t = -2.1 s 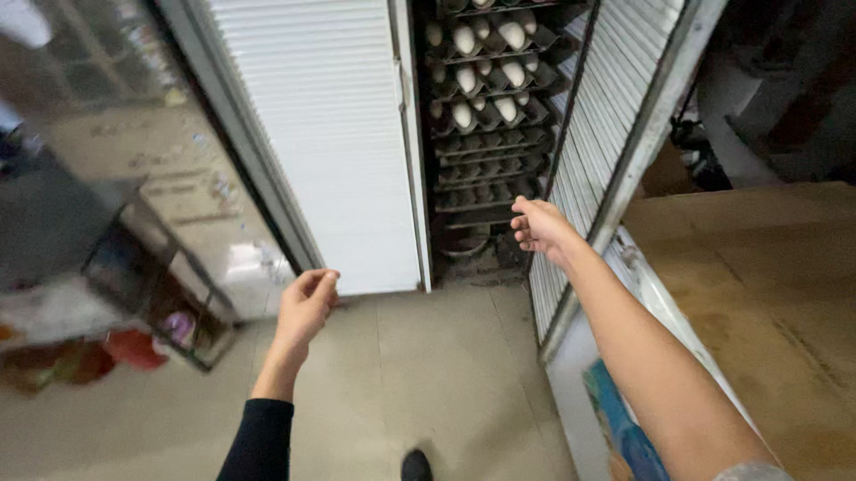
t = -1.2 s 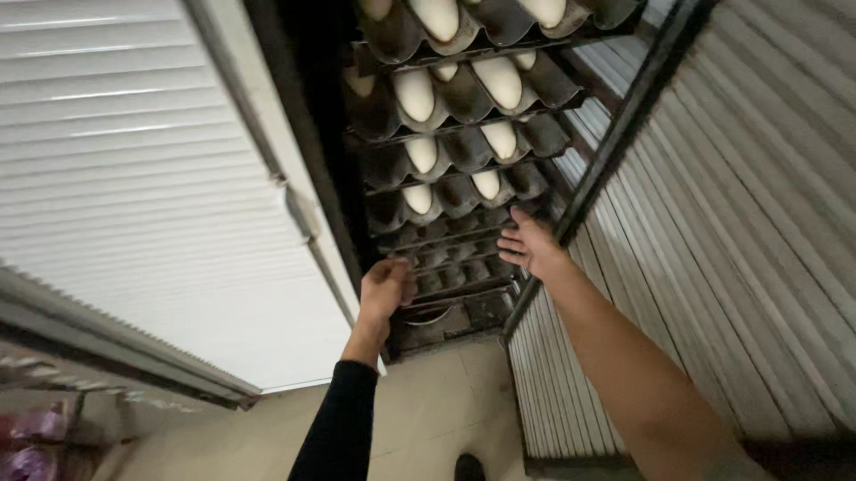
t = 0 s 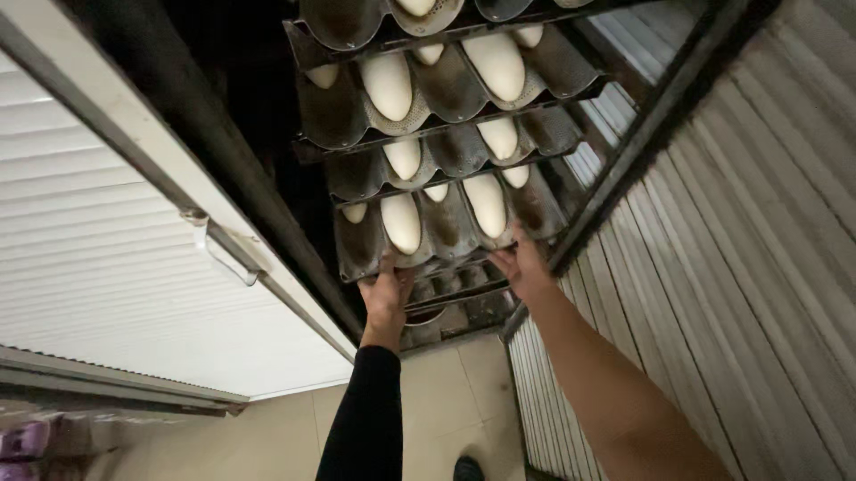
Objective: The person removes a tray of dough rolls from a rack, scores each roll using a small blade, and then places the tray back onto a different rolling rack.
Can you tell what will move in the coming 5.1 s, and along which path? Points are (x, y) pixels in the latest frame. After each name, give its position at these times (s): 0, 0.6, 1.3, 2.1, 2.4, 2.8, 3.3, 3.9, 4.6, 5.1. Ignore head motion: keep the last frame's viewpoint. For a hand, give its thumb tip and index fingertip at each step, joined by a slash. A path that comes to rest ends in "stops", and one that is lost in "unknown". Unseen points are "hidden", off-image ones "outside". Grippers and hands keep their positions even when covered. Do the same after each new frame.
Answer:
perforated metal tray of dough rolls: (441, 210) (443, 252) (443, 291) (444, 356) (444, 441) outside outside outside outside outside
left hand: (391, 249)/(394, 256) (374, 355)/(379, 351) (243, 440)/(288, 421) (274, 416)/(287, 457) outside outside outside outside outside outside
right hand: (514, 224)/(514, 225) (553, 343)/(534, 340) (589, 379)/(589, 374) (623, 452)/(613, 431) outside outside outside outside outside outside

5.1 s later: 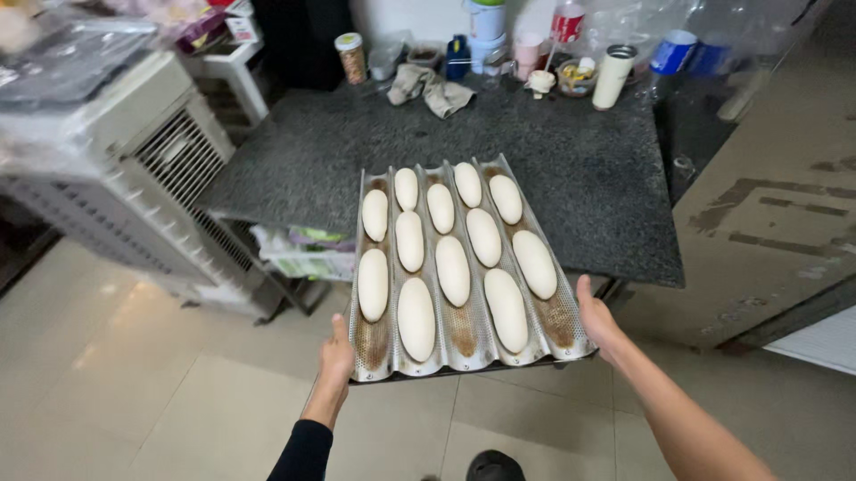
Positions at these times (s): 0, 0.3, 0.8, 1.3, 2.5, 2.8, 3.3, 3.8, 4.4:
perforated metal tray of dough rolls: (449, 255) (443, 237) (449, 218) (439, 225) stops
small paper cup: hidden hidden hidden hidden outside outside (289, 170) (311, 289) (261, 250)
left hand: (337, 315)/(352, 337) (330, 279)/(340, 299) (338, 254)/(338, 273) (329, 239)/(329, 247) outside outside (177, 153)/(178, 148) (247, 266)/(245, 266) (243, 260)/(247, 256)
right hand: (583, 278)/(564, 303) (564, 282)/(547, 299) (547, 270)/(536, 299) (543, 181)/(548, 215) (241, 5)/(247, 20) (256, 26)/(262, 43) (261, 156)/(267, 163) (289, 251)/(294, 254) (282, 252)/(287, 256)

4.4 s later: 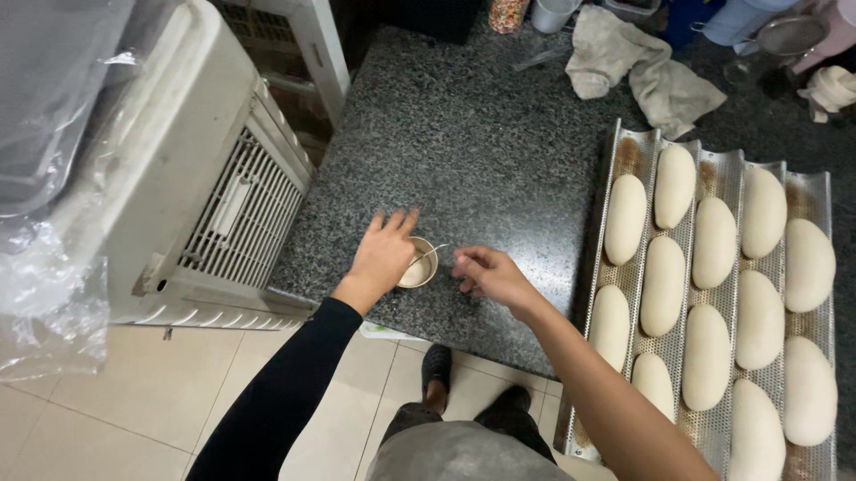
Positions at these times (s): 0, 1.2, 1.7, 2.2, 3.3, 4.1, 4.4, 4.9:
small razor blade: hidden (505, 259) (672, 268) (786, 247) (829, 150) (771, 97) (756, 86) (741, 87)
left hand: (402, 255)/(404, 246) (492, 264)/(491, 262) (666, 275)/(653, 250) (762, 265)/(752, 262) (821, 161)/(808, 166) (768, 104)/(756, 110) (755, 94)/(744, 99) (745, 99)/(734, 100)
right hand: (462, 259)/(456, 256) (514, 270)/(510, 267) (671, 287)/(661, 275) (788, 260)/(772, 255) (852, 150)/(838, 158) outside/(855, 132) outside/(853, 144) outside/(848, 149)

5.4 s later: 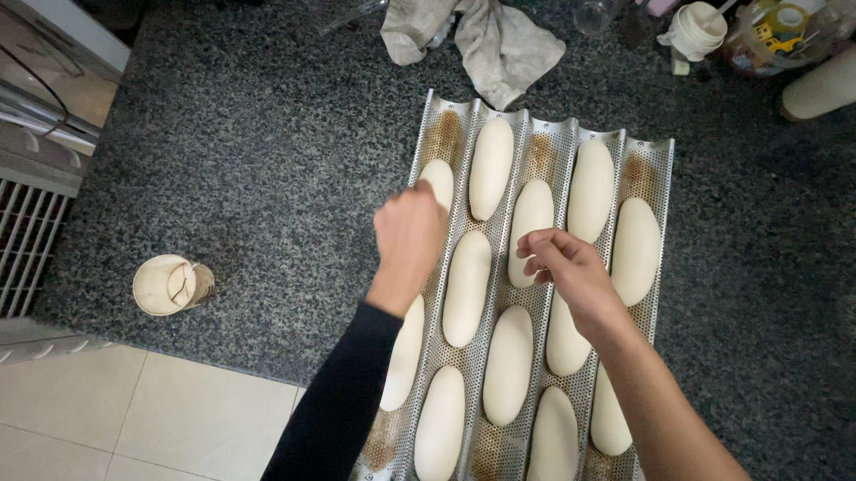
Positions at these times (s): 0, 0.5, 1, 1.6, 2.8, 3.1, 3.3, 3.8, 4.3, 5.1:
small razor blade: (431, 191) (436, 219) (454, 135) hidden hidden (496, 266) (506, 275) (560, 144) hidden hidden
left hand: (428, 203)/(422, 205) (432, 233)/(423, 238) (457, 152)/(448, 148) (449, 192)/(443, 193) (502, 204)/(495, 203) (497, 281)/(490, 281) (506, 289)/(498, 295) (559, 151)/(548, 153) (567, 167)/(558, 169) (599, 193)/(588, 192)
right hand: (533, 238)/(520, 252) (531, 232)/(517, 243) (555, 234)/(536, 245) (555, 238)/(537, 247) (637, 216)/(626, 202) (632, 213)/(628, 205) (627, 212)/(623, 201) (621, 214)/(620, 197) (633, 213)/(625, 189) (617, 220)/(612, 196)

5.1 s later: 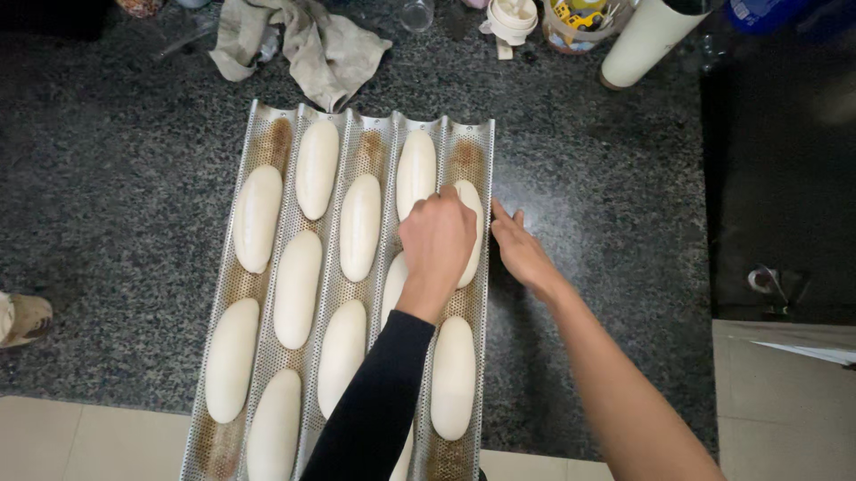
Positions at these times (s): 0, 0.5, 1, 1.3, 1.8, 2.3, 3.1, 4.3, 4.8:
small razor blade: hidden hidden (422, 310) (274, 363) (223, 378) (232, 381) (247, 385) (298, 411) (397, 345)
left hand: (459, 204)/(451, 205) (458, 226)/(455, 230) (414, 324)/(405, 328) (271, 376)/(260, 388) (217, 388)/(211, 396) (245, 362)/(235, 362) (241, 399)/(233, 402) (299, 432)/(290, 436) (393, 356)/(386, 361)
right hand: (497, 223)/(495, 200) (493, 231)/(490, 205) (491, 224)/(484, 209) (489, 229)/(478, 226) (367, 325)/(358, 325) (369, 339)/(364, 340) (361, 338)/(354, 337) (459, 330)/(451, 326) (514, 314)/(528, 289)

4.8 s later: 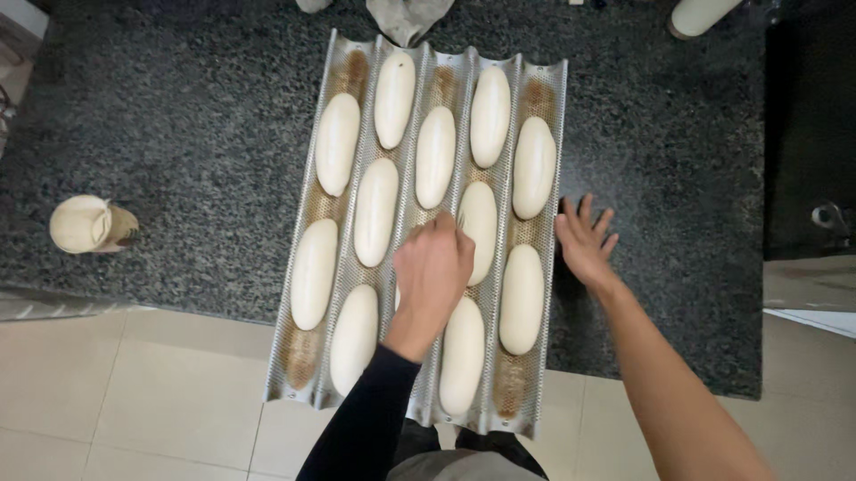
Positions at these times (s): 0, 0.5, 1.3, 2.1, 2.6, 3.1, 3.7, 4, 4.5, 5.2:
small razor blade: (460, 220) (441, 256) (406, 318) hidden hidden (365, 310) (389, 310) (402, 311) (419, 311) hidden
left hand: (457, 230)/(450, 236) (483, 191)/(478, 192) (405, 333)/(396, 338) (335, 303)/(327, 306) (335, 381)/(324, 381) (364, 324)/(352, 326) (405, 243)/(396, 243) (399, 274)/(392, 270) (419, 327)/(409, 327) (517, 252)/(505, 248)
right hand: (558, 217)/(567, 199) (558, 217)/(567, 197) (570, 200)/(569, 192) (434, 259)/(426, 258) (432, 256)/(426, 258) (492, 229)/(486, 226) (540, 245)/(545, 222) (536, 246)/(541, 223) (533, 250)/(537, 224) (527, 251)/(535, 217)

